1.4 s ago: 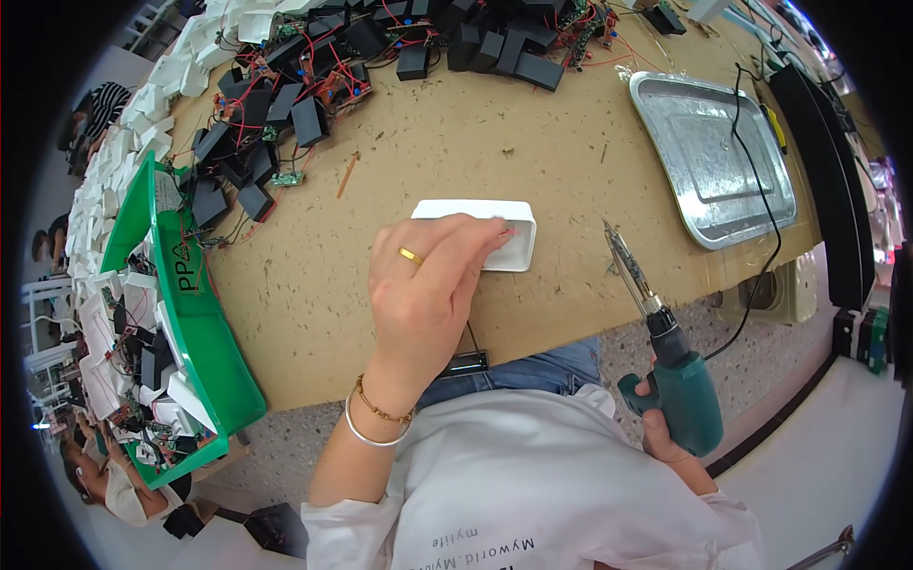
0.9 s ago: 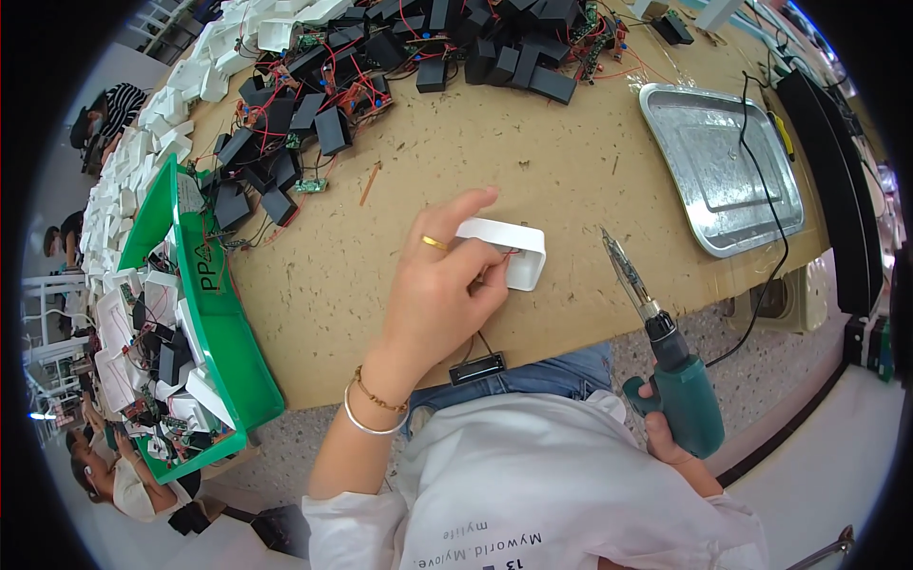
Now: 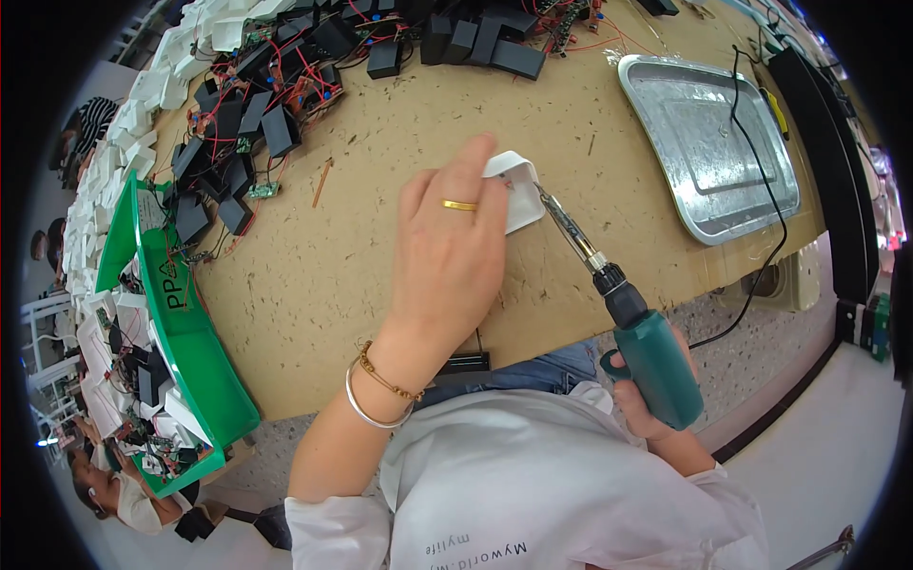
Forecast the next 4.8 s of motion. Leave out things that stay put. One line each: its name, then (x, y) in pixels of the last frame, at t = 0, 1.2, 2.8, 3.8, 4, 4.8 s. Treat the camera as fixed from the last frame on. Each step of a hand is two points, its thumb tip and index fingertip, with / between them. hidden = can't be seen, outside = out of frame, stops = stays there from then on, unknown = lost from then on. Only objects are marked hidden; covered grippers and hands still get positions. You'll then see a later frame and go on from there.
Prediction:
green soldering gun: (649, 356) (619, 329) (698, 283) (700, 257) (703, 258) (710, 239)
white plastic case: (498, 198) (498, 198) (497, 201) (489, 206) (491, 208) (57, 366)
black box module with wires: (465, 363) (465, 363) (465, 363) (465, 363) (462, 367) (62, 230)
left hand: (494, 202)/(494, 202) (489, 205)/(488, 197) (490, 206)/(485, 188) (489, 214)/(491, 206) (489, 230)/(477, 199) (56, 376)/(61, 347)
right hand: (610, 386)/(627, 341) (586, 364)/(605, 326) (682, 334)/(648, 281) (693, 301)/(655, 249) (695, 302)/(657, 249) (703, 272)/(671, 237)

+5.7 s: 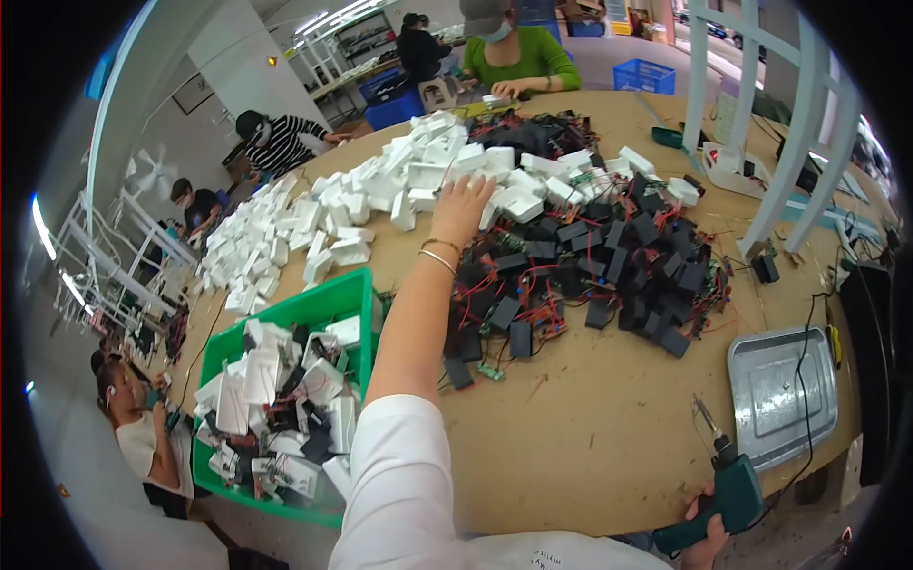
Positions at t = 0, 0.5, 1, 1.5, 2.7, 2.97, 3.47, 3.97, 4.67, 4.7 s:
green soldering gun: (735, 489) (732, 491) (727, 495) (725, 496) (726, 495) (727, 493) (729, 492) (733, 499) (690, 531) (690, 534)
white plastic case: (476, 204) (476, 240) (611, 423) (593, 403) (593, 403) (593, 403) (593, 403) (621, 434) stops
black box module with wires: hidden hidden hidden hidden (457, 423) (524, 467) (534, 464) (531, 455) (537, 461) (537, 461)
left hand: (468, 206)/(485, 182) (477, 245)/(474, 215) (608, 415)/(605, 384) (551, 281)/(534, 281) (489, 329)/(488, 329) (555, 403)/(552, 401) (568, 382)/(559, 382) (610, 443)/(602, 438) stops
right hand: (718, 514)/(712, 483) (713, 521)/(708, 488) (706, 525)/(704, 488) (704, 525)/(697, 488) (705, 524)/(698, 485) (704, 525)/(695, 488) (706, 523)/(699, 487) (710, 532)/(700, 496) (657, 555)/(661, 535) (659, 556)/(662, 537)

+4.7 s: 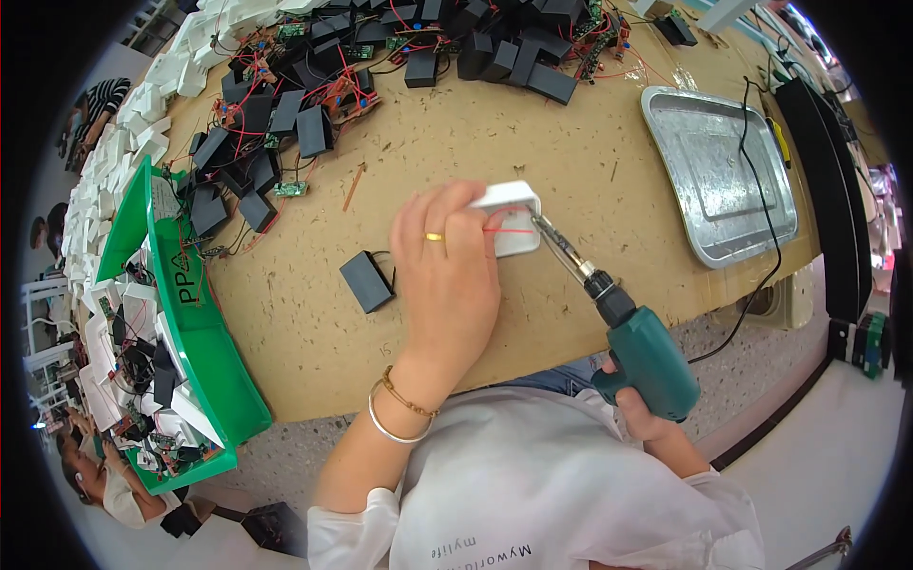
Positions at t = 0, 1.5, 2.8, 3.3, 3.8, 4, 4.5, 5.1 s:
green soldering gun: (648, 356) (645, 377) (630, 322) (626, 324) (631, 321) (631, 319) stops
white plastic case: (495, 221) (492, 214) (495, 200) stops
left hand: (493, 226)/(480, 228) (483, 243)/(480, 237) (475, 218)/(470, 219) stops
right hand: (612, 393)/(608, 362) (607, 408)/(610, 367) (600, 365)/(601, 352) (596, 367)/(599, 353) (601, 366)/(600, 341) (602, 366)/(600, 335) (601, 367)/(600, 328) (602, 358)/(605, 332)

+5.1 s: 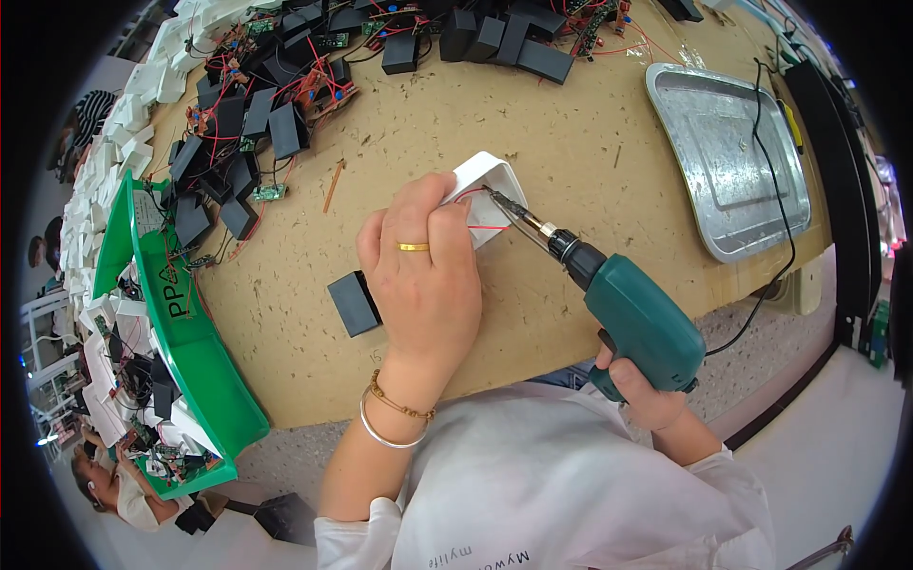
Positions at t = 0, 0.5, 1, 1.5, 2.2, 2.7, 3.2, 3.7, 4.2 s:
green soldering gun: (636, 313) (639, 312) (643, 308) (658, 318) (657, 326) (648, 324) (647, 319) (642, 310) (634, 313)
left hand: (458, 215)/(457, 213) (457, 216)/(457, 209) (459, 215)/(457, 209) (453, 221)/(456, 212) (468, 225)/(467, 195) (467, 217)/(458, 213) (460, 212)/(453, 214) (460, 214)/(459, 207) (461, 215)/(458, 214)
right hand: (604, 362)/(608, 333) (611, 368)/(606, 317) (615, 366)/(609, 317) (631, 375)/(614, 314) (624, 380)/(616, 322) (612, 374)/(616, 316) (610, 369)/(613, 319) (608, 364)/(608, 315) (599, 366)/(601, 318)

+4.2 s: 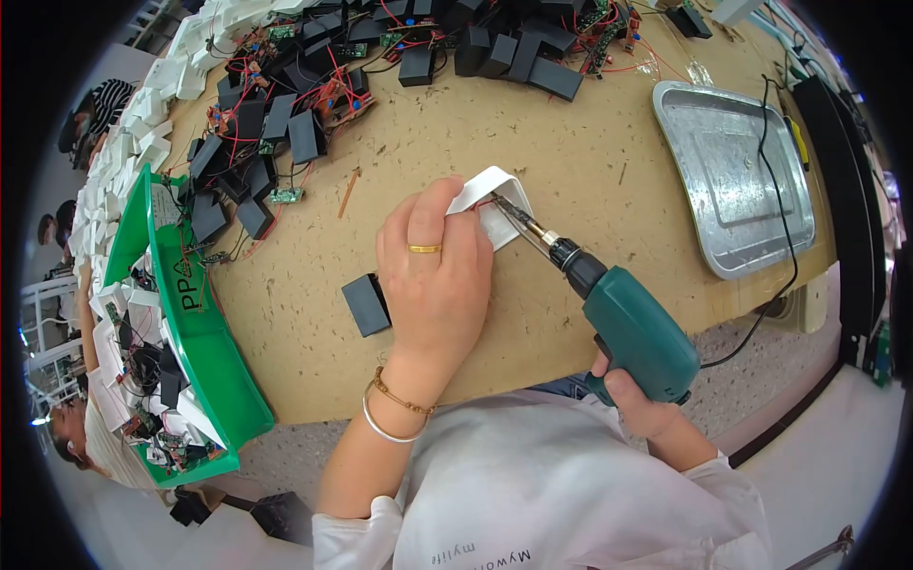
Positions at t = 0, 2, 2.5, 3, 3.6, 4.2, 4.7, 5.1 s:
green soldering gun: (635, 326) (639, 328) (645, 335) (676, 340) (636, 324) stops
right hand: (599, 376)/(603, 330) (602, 372)/(606, 332) (605, 382)/(611, 329) (647, 396)/(623, 330) (600, 370)/(610, 318) (600, 369)/(611, 313) (607, 373)/(605, 328) (606, 371)/(605, 329)

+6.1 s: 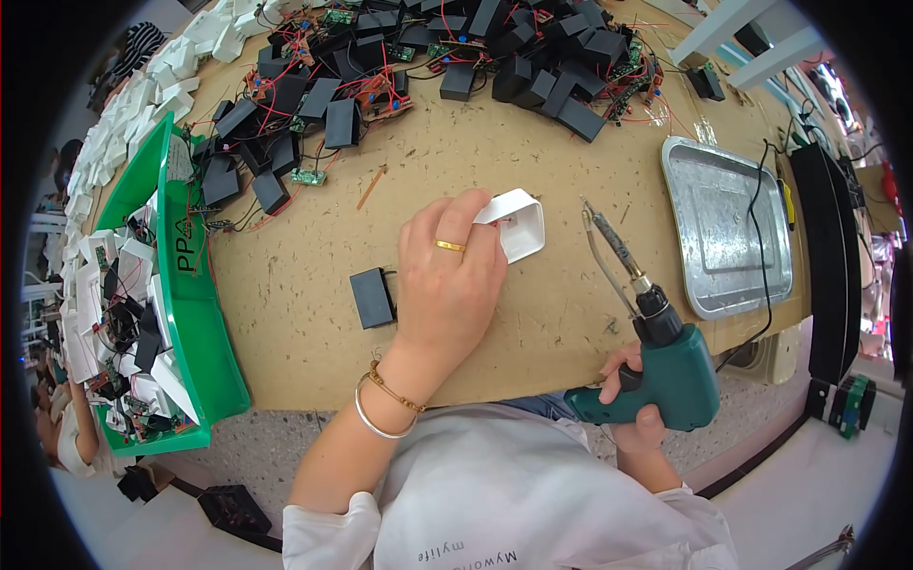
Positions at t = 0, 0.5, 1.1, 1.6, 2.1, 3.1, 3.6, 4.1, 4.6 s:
green soldering gun: (675, 370) (673, 369) (673, 335) (660, 328) (663, 346) (667, 347) (662, 344) stops
white plastic case: (504, 229) (501, 235) (109, 226) (105, 324) stops
black box module with wires: (372, 298) (374, 298) (211, 362) hidden hidden hidden hidden hidden hidden
white plastic case: hidden hidden hidden hidden hidden outside (479, 136) (475, 219) (475, 219)
black box module with wires: (342, 124) (342, 124) (342, 124) (342, 124) (342, 124) (342, 124) (342, 124) (329, 135) (245, 165)
left hand: (487, 240)/(488, 240) (502, 273)/(502, 231) (137, 251)/(108, 236) unknown
right hand: (647, 416)/(624, 356) (647, 414)/(623, 355) (649, 378)/(633, 325) (642, 366)/(620, 323) (640, 374)/(616, 368) (630, 370)/(624, 361) (643, 381)/(620, 332) stops

